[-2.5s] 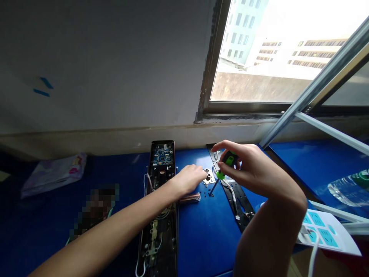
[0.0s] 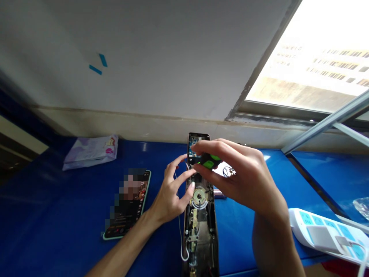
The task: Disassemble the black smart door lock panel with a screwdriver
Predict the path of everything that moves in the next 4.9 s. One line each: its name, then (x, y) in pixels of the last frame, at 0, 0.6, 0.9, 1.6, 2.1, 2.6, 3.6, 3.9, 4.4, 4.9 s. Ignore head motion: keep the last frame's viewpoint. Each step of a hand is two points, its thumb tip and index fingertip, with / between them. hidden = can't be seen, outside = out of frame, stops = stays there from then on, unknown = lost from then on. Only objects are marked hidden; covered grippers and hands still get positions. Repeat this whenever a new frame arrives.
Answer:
green and black screwdriver: (209, 162) (216, 161) (215, 159) (219, 163) (219, 161) (219, 159) (222, 159) stops
left hand: (190, 183)/(197, 170) (189, 182)/(192, 161) (190, 183)/(192, 162) (190, 182)/(194, 164) stops
right hand: (196, 166)/(191, 152) (189, 157)/(206, 162) (209, 157)/(192, 141) (204, 158)/(202, 154) (205, 155)/(200, 148) (212, 158)/(199, 142) (216, 159)/(201, 141) (209, 157)/(202, 146) stops

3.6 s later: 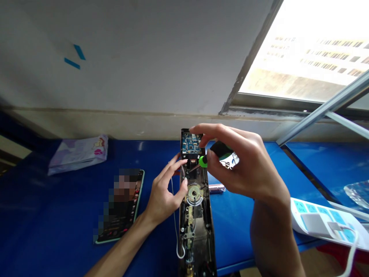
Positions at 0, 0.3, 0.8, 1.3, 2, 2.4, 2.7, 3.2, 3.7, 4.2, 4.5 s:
green and black screwdriver: (212, 154) (211, 154) (211, 153) (212, 155) (210, 153) (208, 153) (209, 153) (231, 148) (267, 148) (272, 149) (274, 149)
left hand: (184, 180)/(188, 161) (184, 180)/(187, 161) (185, 179)/(188, 161) (185, 180)/(187, 161) (185, 180)/(187, 161) (184, 180)/(187, 162) (185, 179)/(187, 161) (187, 176)/(192, 172) (217, 174)/(221, 176) (219, 163)/(220, 171) (220, 164)/(221, 172)
right hand: (205, 154)/(189, 136) (198, 153)/(190, 141) (202, 153)/(192, 140) (201, 153)/(192, 142) (202, 157)/(188, 136) (201, 157)/(188, 134) (205, 155)/(191, 137) (231, 154)/(222, 130) (263, 150)/(255, 133) (268, 150)/(258, 136) (268, 150)/(258, 134)

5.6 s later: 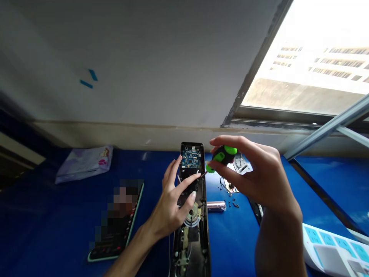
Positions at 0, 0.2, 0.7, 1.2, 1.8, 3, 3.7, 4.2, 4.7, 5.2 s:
green and black screwdriver: (217, 161) (214, 159) (214, 161) (215, 159) (218, 160) (220, 165) (221, 165) (222, 165) (222, 163) (225, 163)
right hand: (212, 162)/(209, 148) (208, 161)/(207, 148) (207, 162)/(208, 150) (205, 159)/(210, 149) (198, 150)/(214, 161) (203, 160)/(208, 161) (217, 157)/(205, 147) (205, 159)/(208, 159) (207, 155)/(209, 154) (213, 157)/(210, 153)

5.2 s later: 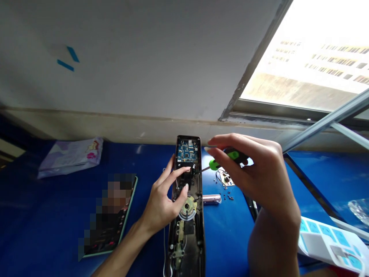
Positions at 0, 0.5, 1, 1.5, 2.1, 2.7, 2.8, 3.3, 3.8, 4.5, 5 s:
green and black screwdriver: (224, 158) (226, 161) (225, 160) (222, 159) (223, 157) (251, 151) (263, 154) (276, 158) (274, 155) (247, 148) (193, 155)
left hand: (186, 186)/(189, 169) (186, 185)/(189, 169) (186, 185)/(189, 169) (186, 185)/(189, 168) (186, 184)/(189, 169) (196, 180)/(198, 168) (205, 178)/(206, 169) (213, 168)/(215, 176) (217, 173)/(220, 178) (181, 157)/(187, 151) (174, 184)/(184, 170)
right hand: (212, 152)/(208, 148) (214, 155)/(208, 147) (217, 158)/(206, 142) (216, 158)/(205, 136) (212, 155)/(204, 138) (244, 155)/(241, 129) (256, 155)/(258, 130) (270, 156)/(260, 138) (270, 156)/(260, 140) (234, 151)/(253, 122) (185, 159)/(185, 136)

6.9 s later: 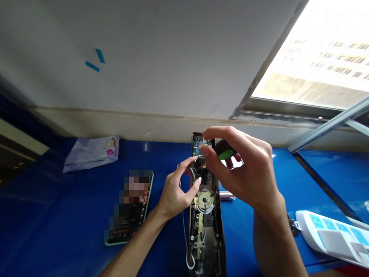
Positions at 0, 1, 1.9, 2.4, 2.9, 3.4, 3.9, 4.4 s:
green and black screwdriver: (219, 152) (221, 154) (223, 155) (224, 154) (224, 154) (224, 154) (224, 154) (224, 157)
right hand: (207, 147)/(202, 141) (217, 154)/(201, 131) (221, 155)/(204, 135) (223, 155)/(206, 132) (221, 156)/(206, 134) (217, 155)/(206, 138) (212, 154)/(207, 144) (208, 154)/(208, 149)

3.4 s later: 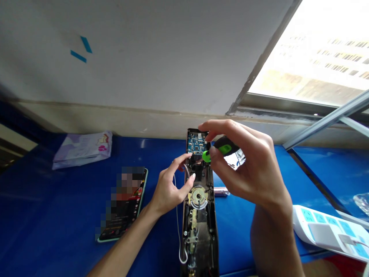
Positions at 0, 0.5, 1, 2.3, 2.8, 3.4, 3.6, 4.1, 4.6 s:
green and black screwdriver: (216, 150) (216, 150) (216, 153) (216, 150) (231, 144) (274, 151) (272, 153) (284, 152) (284, 147)
left hand: (192, 176)/(191, 156) (193, 175)/(192, 156) (192, 176)/(192, 156) (191, 173)/(192, 153) (191, 171)/(193, 159) (224, 169)/(226, 173) (224, 165)/(225, 175) (222, 163)/(224, 169) (226, 164)/(230, 152)
right hand: (209, 151)/(197, 133) (203, 150)/(199, 139) (199, 150)/(199, 144) (205, 149)/(197, 133) (229, 150)/(222, 119) (270, 153)/(257, 129) (268, 153)/(255, 134) (279, 151)/(265, 132) (280, 150)/(270, 130)

